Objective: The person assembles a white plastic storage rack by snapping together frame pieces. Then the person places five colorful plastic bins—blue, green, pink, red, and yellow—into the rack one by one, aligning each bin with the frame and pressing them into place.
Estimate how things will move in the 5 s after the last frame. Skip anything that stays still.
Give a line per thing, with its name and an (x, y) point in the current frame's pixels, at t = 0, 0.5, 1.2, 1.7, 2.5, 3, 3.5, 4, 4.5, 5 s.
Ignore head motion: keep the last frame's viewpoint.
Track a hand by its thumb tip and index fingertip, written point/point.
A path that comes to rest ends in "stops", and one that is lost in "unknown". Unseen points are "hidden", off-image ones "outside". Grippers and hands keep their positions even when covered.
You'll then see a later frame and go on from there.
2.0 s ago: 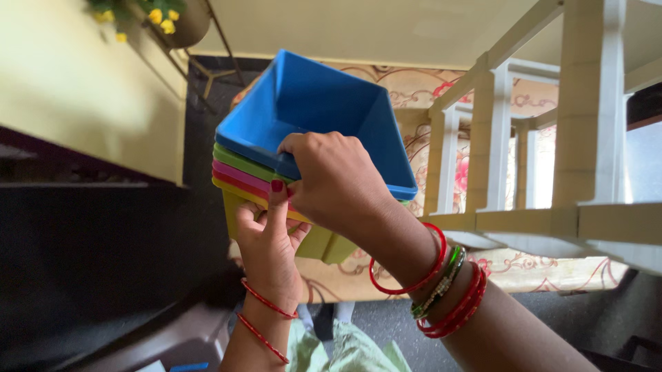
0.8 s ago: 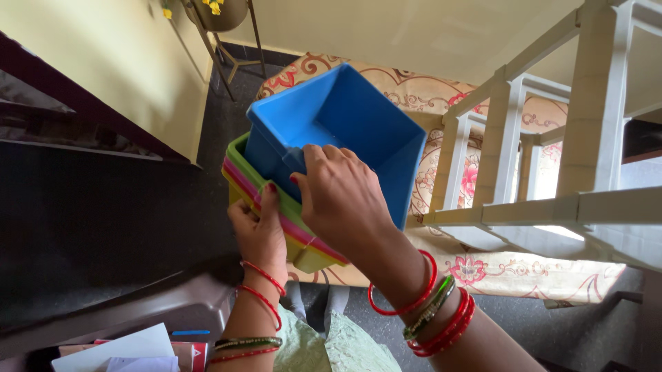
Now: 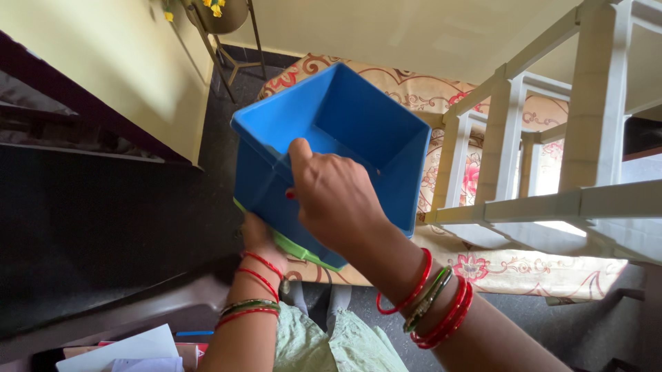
blue plastic bin: (331, 163) (336, 156) (325, 254) hidden hidden hidden hidden hidden hidden hidden
green plastic bin: (295, 249) (313, 255) stops
left hand: (249, 195)/(269, 192) (218, 121)/(216, 139) (226, 310)/(142, 202) unknown
right hand: (300, 187)/(308, 169) (299, 182)/(308, 153) (289, 300)/(253, 212) unknown

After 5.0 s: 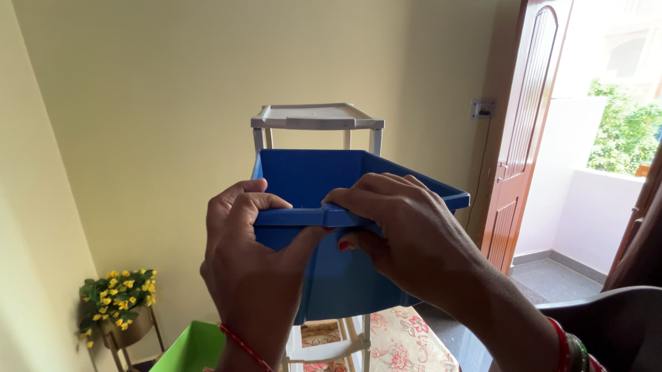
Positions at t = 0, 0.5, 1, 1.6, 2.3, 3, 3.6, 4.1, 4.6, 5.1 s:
blue plastic bin: (341, 227) (349, 204) (345, 184) (342, 175) (330, 160) (318, 158) (318, 156) (318, 157) (317, 155) (325, 148)
left hand: (325, 220)/(284, 210) (331, 185)/(290, 174) (327, 163)/(286, 153) (328, 151)/(295, 144) (306, 153)/(283, 131) (317, 164)/(296, 134) (317, 167)/(296, 134) (314, 171)/(295, 136) (315, 174)/(296, 137) (303, 179)/(279, 145)
right hand: (340, 243)/(328, 203) (344, 208)/(331, 169) (332, 186)/(323, 147) (333, 172)/(326, 136) (345, 145)/(343, 129) (334, 170)/(322, 144) (328, 166)/(321, 147) (328, 170)/(318, 148) (331, 172)/(320, 149) (308, 180)/(297, 155)

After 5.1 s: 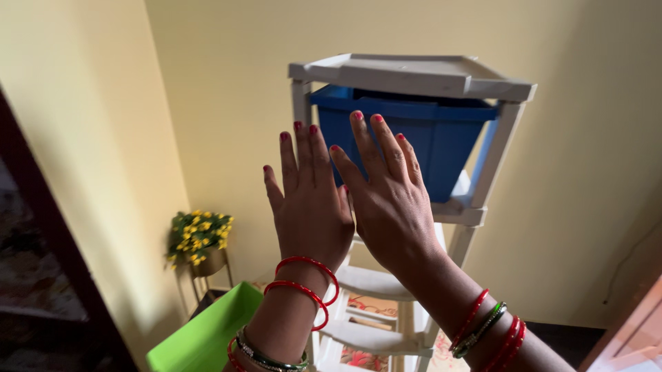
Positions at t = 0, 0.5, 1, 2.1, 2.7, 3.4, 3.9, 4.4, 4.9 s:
green plastic bin: (207, 333) (207, 333) (207, 333) (207, 333) (207, 333) (220, 337) (233, 342) (225, 342) (190, 340)
stack of pink, red and yellow bins: hidden (232, 368) (232, 368) hidden hidden hidden hidden outside outside
left hand: (345, 185)/(313, 128) (228, 209)/(192, 157) (126, 267)/(91, 218) (134, 308)/(124, 276) (166, 343)/(166, 322) outside outside outside (161, 363)/(183, 371)
right hand: (350, 190)/(340, 149) (239, 214)/(214, 166) (128, 269)/(113, 224) (133, 311)/(133, 273) (165, 342)/(168, 319) outside outside outside outside/(180, 370)

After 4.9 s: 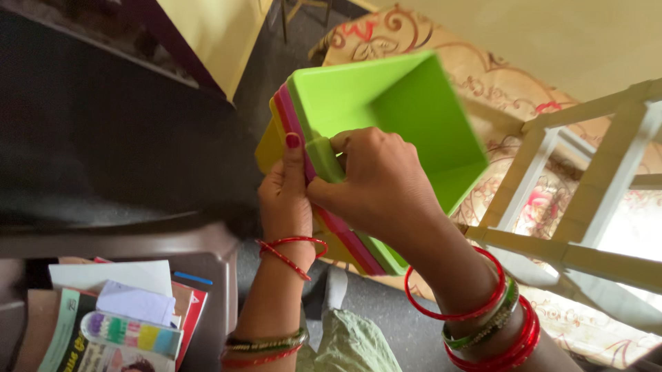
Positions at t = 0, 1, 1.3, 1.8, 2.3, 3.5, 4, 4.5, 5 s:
green plastic bin: (388, 145) (405, 140) (415, 131) (399, 132) (406, 132) (376, 170) (387, 145) (391, 155) (402, 159)
stack of pink, red and yellow bins: (316, 196) (345, 166) (351, 156) (352, 175) (354, 174) (283, 200) (271, 167) (275, 178) (369, 330)
left hand: (287, 141)/(316, 156) (358, 110)/(343, 141) (384, 105)/(361, 136) (385, 117)/(358, 149) (389, 115)/(363, 146) (285, 166)/(264, 179) (294, 166)/(309, 168) (299, 162)/(317, 157) (308, 173)/(345, 160)
right hand: (320, 186)/(337, 179) (377, 138)/(393, 140) (400, 131)/(416, 145) (390, 147)/(408, 153) (400, 145)/(418, 100) (352, 188)/(370, 160) (329, 218)/(336, 195) (320, 224)/(336, 205) (353, 239)/(372, 219)

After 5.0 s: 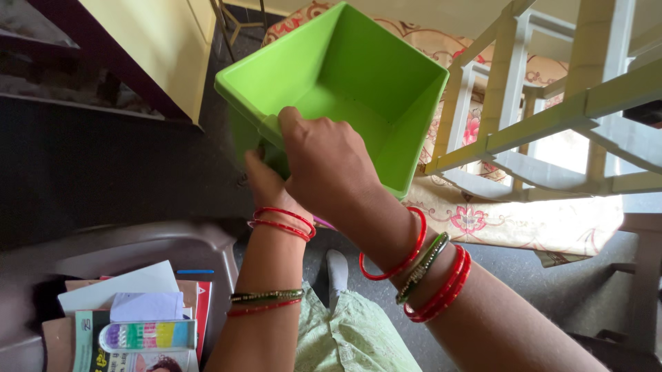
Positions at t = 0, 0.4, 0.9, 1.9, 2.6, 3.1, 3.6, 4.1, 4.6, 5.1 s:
green plastic bin: (333, 109) (333, 114) (348, 133) hidden hidden hidden hidden hidden hidden hidden
left hand: (256, 137)/(284, 120) (227, 112)/(248, 114) (234, 114)/(170, 205) unknown
right hand: (293, 163)/(298, 141) (313, 172)/(306, 146) (384, 233)/(323, 174) unknown

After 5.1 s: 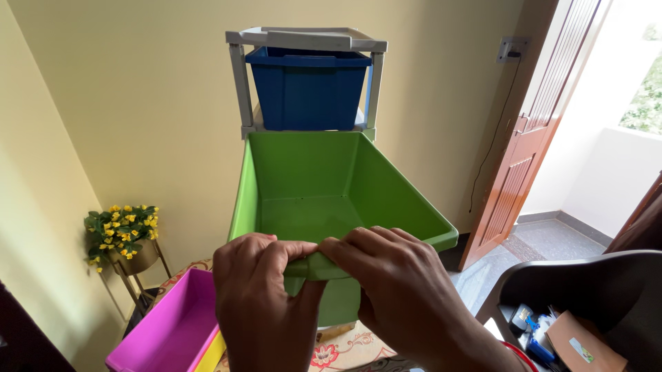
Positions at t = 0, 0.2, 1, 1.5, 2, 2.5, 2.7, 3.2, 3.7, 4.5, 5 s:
green plastic bin: (326, 215) (323, 221) (330, 221) (318, 205) (311, 187) (311, 170) (316, 164) (311, 157) (309, 154) (308, 153) (305, 149)
left hand: (335, 260)/(308, 250) (333, 277)/(303, 265) (332, 254)/(313, 247) (319, 220)/(304, 210) (315, 193)/(299, 188) (315, 173)/(295, 167) (316, 167)/(295, 162) (302, 163)/(289, 154) (291, 158)/(287, 149) (301, 168)/(294, 144) (291, 167)/(287, 147)
right hand: (356, 277)/(321, 247) (365, 300)/(324, 262) (358, 278)/(325, 240) (343, 238)/(314, 204) (333, 207)/(307, 183) (329, 187)/(303, 163) (328, 181)/(305, 159) (314, 162)/(305, 146) (319, 155)/(314, 151) (324, 166)/(312, 146) (316, 168)/(298, 148)

